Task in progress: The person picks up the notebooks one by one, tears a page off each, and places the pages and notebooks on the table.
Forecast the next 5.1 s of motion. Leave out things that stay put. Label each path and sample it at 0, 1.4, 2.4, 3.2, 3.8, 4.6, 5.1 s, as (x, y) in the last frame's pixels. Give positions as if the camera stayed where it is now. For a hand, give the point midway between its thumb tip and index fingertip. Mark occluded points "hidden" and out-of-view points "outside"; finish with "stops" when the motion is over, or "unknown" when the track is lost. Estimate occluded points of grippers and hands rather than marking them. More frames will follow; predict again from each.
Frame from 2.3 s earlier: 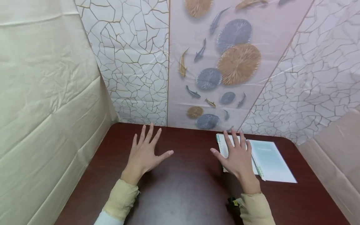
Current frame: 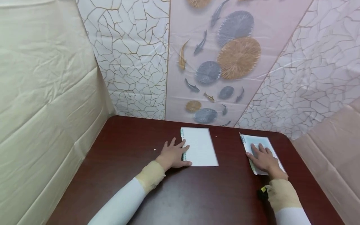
white spiral notebook: (199, 146) (172, 152) (172, 151) (171, 151) (169, 150) stops
light blue notebook: (263, 154) (232, 155) stops
left hand: (194, 154) (166, 159) (181, 161) (183, 154) (168, 132) (130, 144) (126, 149)
right hand: (252, 148) (221, 148) (193, 141) (194, 140) (171, 143) (184, 147) (185, 149)

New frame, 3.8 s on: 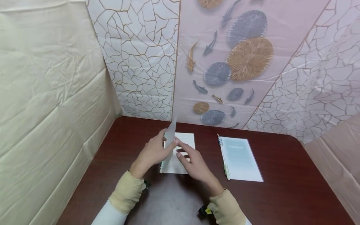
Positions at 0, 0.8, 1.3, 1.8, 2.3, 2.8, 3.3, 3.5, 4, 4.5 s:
left hand: (176, 134) (137, 145) (134, 150) (143, 145) (177, 148) stops
right hand: (179, 145) (192, 149) (192, 151) (192, 151) (192, 152) (191, 139) (190, 139) (185, 137) (187, 129) (188, 136)

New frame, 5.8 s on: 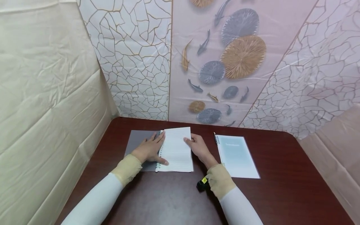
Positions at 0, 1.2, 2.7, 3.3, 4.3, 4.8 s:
white lined page with perforated edge: (176, 149) (178, 153) (205, 148) (206, 152) stops
right hand: (187, 137) (190, 154) (218, 148) (219, 151) (210, 144) (178, 149)

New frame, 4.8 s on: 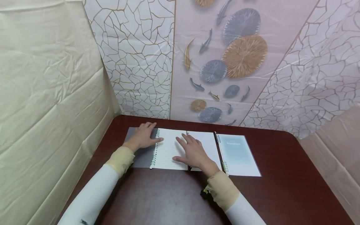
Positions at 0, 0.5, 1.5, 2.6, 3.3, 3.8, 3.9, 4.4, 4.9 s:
left hand: (163, 131) (159, 131) (135, 123) (168, 124) (186, 136) (187, 137) (187, 137) (185, 150) (191, 131)
right hand: (179, 147) (176, 151) (176, 152) (176, 152) (186, 153) (184, 152) (185, 150) (193, 143) (205, 134)

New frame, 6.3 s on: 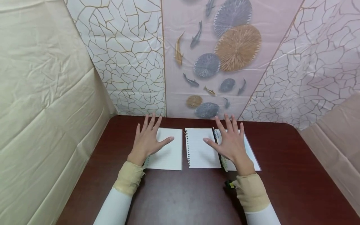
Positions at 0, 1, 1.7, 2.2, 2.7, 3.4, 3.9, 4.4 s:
light blue notebook: (238, 150) (238, 150) (238, 150) (238, 149) (238, 148) (240, 143) (232, 143) (231, 145)
left hand: (170, 126) (223, 153) (242, 164) (242, 162) (250, 153) (241, 154) (225, 164) (220, 169)

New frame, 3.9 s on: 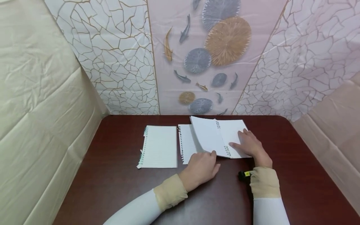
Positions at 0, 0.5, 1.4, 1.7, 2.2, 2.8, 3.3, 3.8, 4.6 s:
left hand: (219, 159) (215, 165) (203, 156) (202, 153) (222, 143) (232, 141) stops
right hand: (238, 137) (237, 138) (238, 139) (238, 139) (239, 137) (245, 133) unknown

